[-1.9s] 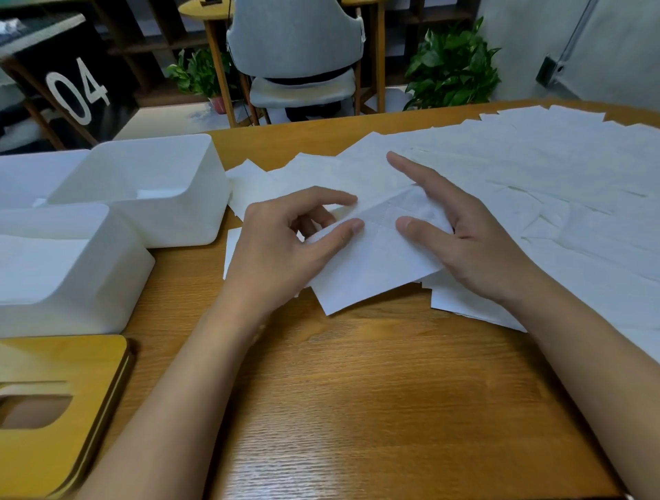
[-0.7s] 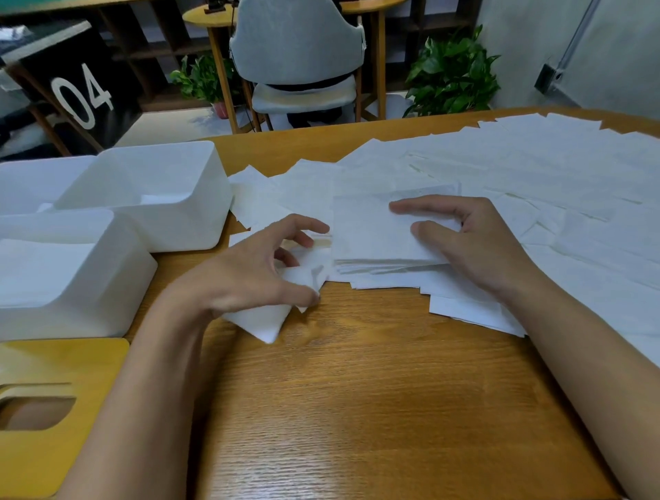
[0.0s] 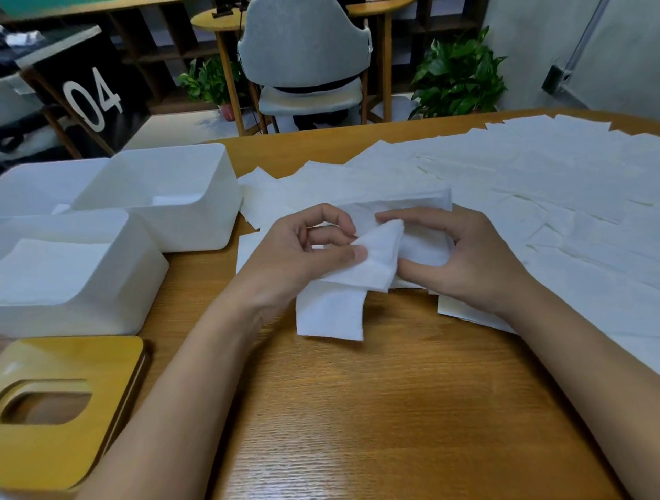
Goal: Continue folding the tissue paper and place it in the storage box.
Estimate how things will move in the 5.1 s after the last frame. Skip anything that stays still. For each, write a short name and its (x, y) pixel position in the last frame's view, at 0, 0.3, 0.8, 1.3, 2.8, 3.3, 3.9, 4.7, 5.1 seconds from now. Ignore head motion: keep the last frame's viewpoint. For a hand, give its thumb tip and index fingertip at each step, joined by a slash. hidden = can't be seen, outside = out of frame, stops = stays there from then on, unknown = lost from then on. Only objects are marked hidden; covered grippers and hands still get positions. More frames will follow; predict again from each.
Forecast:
stack of white folded tissues: (402, 214) (396, 223) (412, 238) (411, 235) (393, 231) (387, 244) (362, 259) (27, 272) (3, 256)
white tissue sheet: (345, 276) (345, 277) (363, 245) (362, 243) hidden hidden hidden hidden hidden
left hand: (367, 257)/(354, 239) (367, 249)/(361, 248) (363, 248)/(361, 224) (343, 206)/(351, 206) (371, 202)/(360, 174) (362, 214)/(357, 181) (322, 222)/(333, 205) outside outside
right hand: (387, 267)/(380, 222) (390, 266)/(385, 246) (413, 221)/(414, 221) (414, 208)/(392, 194) (413, 221)/(436, 143) (410, 208)/(414, 166) (384, 248)/(371, 216) (108, 274)/(100, 222) (43, 262)/(60, 215)

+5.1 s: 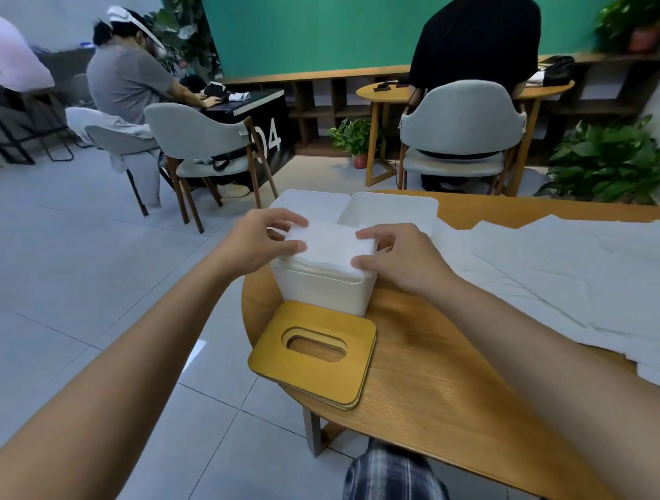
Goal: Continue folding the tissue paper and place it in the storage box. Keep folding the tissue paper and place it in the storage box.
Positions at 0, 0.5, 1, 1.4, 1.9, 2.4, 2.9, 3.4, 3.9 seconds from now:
stack of white folded tissues: (330, 248) (326, 258) (327, 263) stops
stack of white folded tissues: hidden hidden hidden hidden hidden (523, 280) (532, 285) (552, 277) (576, 273)
left hand: (306, 245)/(308, 224) (303, 259)/(307, 245) (300, 262)/(305, 251) (334, 245)/(337, 221) (475, 264)/(476, 238) (515, 290)/(504, 260) (521, 291)/(516, 262) (522, 272)/(525, 262) (534, 272)/(521, 244)
right hand: (351, 257)/(357, 230) (346, 272)/(351, 249) (345, 277)/(350, 256) (363, 262)/(366, 233) (495, 281)/(495, 253) (543, 309)/(541, 273) (548, 310)/(553, 295) (600, 271)/(594, 275) (593, 283)/(583, 263)

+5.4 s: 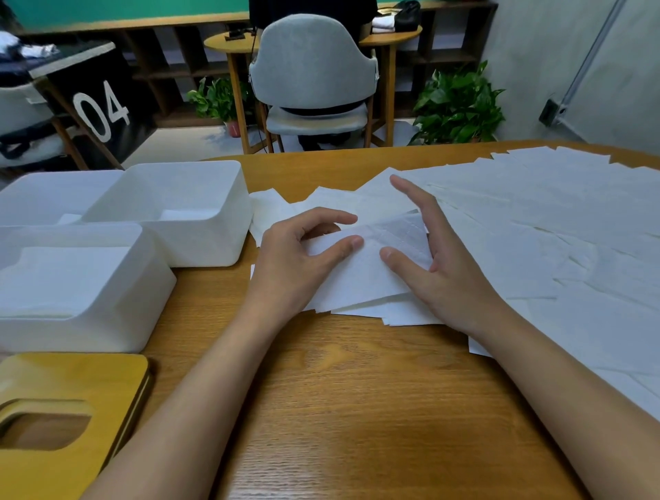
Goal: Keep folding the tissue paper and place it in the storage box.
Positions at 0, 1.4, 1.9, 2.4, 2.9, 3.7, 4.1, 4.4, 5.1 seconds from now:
stack of white folded tissues: (373, 260) (393, 235) (403, 215) (385, 249) (380, 247) (404, 229) (398, 218) (374, 249) (378, 244)
white tissue sheet: (407, 311) (409, 304) (387, 260) (383, 249) hidden hidden hidden hidden hidden
white tissue sheet: hidden hidden (384, 308) (384, 308) (384, 308) (393, 297) (377, 257) (371, 249) hidden
left hand: (356, 236)/(353, 218) (396, 292)/(399, 297) (334, 219)/(345, 226) (338, 220)/(340, 220) (350, 233)/(329, 195) (376, 301)/(388, 294) (346, 237)/(352, 232) (347, 232)/(341, 210) (343, 226)/(339, 207)
right hand: (382, 247)/(391, 180) (410, 228)/(396, 216) (410, 229)/(384, 235) (403, 233)/(395, 223) (392, 247)/(380, 214) (423, 233)/(407, 212) (429, 203)/(393, 234) (385, 244)/(381, 214) (399, 239)/(410, 203)

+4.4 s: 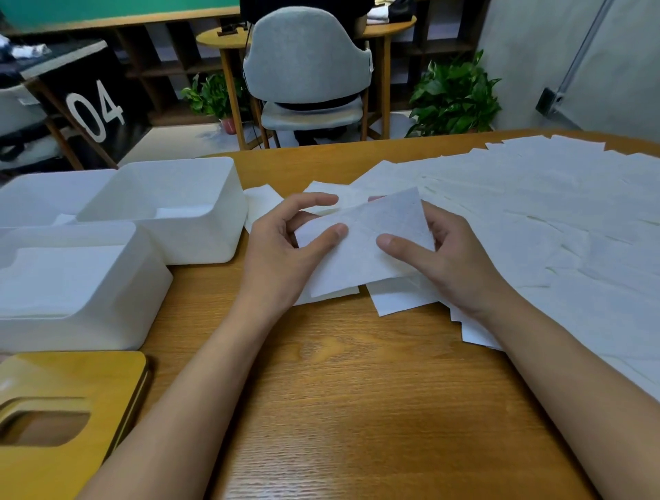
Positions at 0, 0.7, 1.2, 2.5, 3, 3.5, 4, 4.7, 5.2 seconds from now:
stack of white folded tissues: (367, 241) (371, 236) (389, 228) (366, 247) (363, 253) (375, 228) (396, 213) (392, 206) (361, 257)
white tissue sheet: (322, 294) (322, 294) (326, 279) (359, 247) hidden hidden hidden hidden hidden
left hand: (340, 225)/(334, 203) (335, 219)/(332, 200) (358, 294)/(346, 276) (343, 230)/(326, 192) (351, 235)/(333, 198) (345, 232)/(326, 191) (352, 274)/(349, 255) (330, 237)/(334, 242) (339, 224)/(333, 211)
right hand: (378, 236)/(373, 206) (392, 231)/(401, 195) (408, 231)/(389, 209) (375, 244)/(371, 210) (375, 241)/(388, 177) (395, 221)/(402, 176) (418, 221)/(402, 192) (386, 224)/(376, 222) (371, 243)/(371, 187)

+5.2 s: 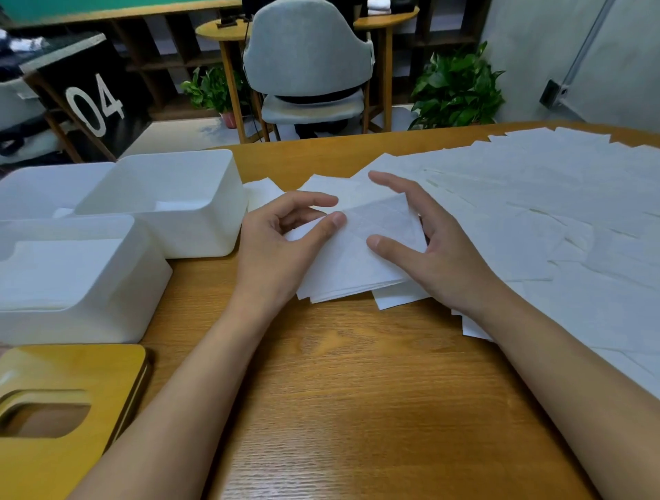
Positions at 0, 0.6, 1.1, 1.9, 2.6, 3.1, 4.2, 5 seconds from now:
stack of white folded tissues: (361, 249) (362, 256) (375, 228) (390, 214) (400, 202) (394, 196) (363, 250) (376, 228)
white tissue sheet: hidden hidden hidden (321, 244) (344, 244) (351, 248) (358, 250) hidden
left hand: (339, 216)/(333, 204) (349, 225)/(345, 213) (346, 217)/(333, 190) (325, 247)/(321, 227) (342, 249)/(342, 234) (329, 235)/(337, 244) (353, 235)/(345, 210) (291, 241)/(291, 208)
right hand: (371, 236)/(371, 178) (373, 237)/(381, 163) (392, 215)/(408, 151) (415, 217)/(398, 196) (421, 213)/(406, 183) (413, 194)/(393, 186) (375, 238)/(379, 168) (397, 230)/(378, 213)

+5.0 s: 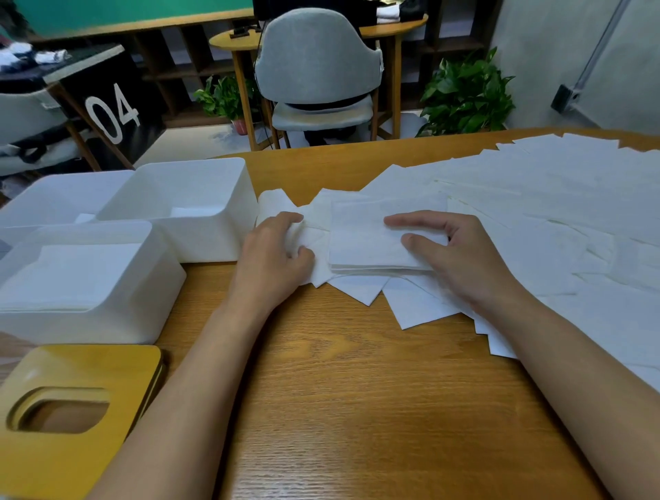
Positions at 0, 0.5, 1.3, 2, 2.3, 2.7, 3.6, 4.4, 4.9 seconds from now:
stack of white folded tissues: (385, 234) (385, 233) (388, 219) (377, 244) (377, 248) (372, 241) (380, 230) (405, 213) (406, 206)
white tissue sheet: (278, 209) (288, 222) (351, 252) (358, 240) (357, 243) (370, 236) hidden hidden hidden
white tissue sheet: hidden hidden hidden hidden hidden hidden hidden (331, 258) (327, 245)
left hand: (301, 247)/(301, 215) (290, 236)/(301, 227) (371, 251)/(366, 206) (344, 229)/(335, 202) (345, 238)/(334, 209) (350, 235)/(352, 220) (348, 230)/(329, 186) (333, 267)/(335, 252) (326, 236)/(332, 224)
right hand: (405, 237)/(387, 220) (406, 236)/(388, 218) (381, 248)/(378, 238) (390, 237)/(385, 205) (396, 231)/(386, 218) (385, 234)/(391, 186) (399, 223)/(402, 166) (431, 222)/(413, 200) (409, 224)/(404, 197)

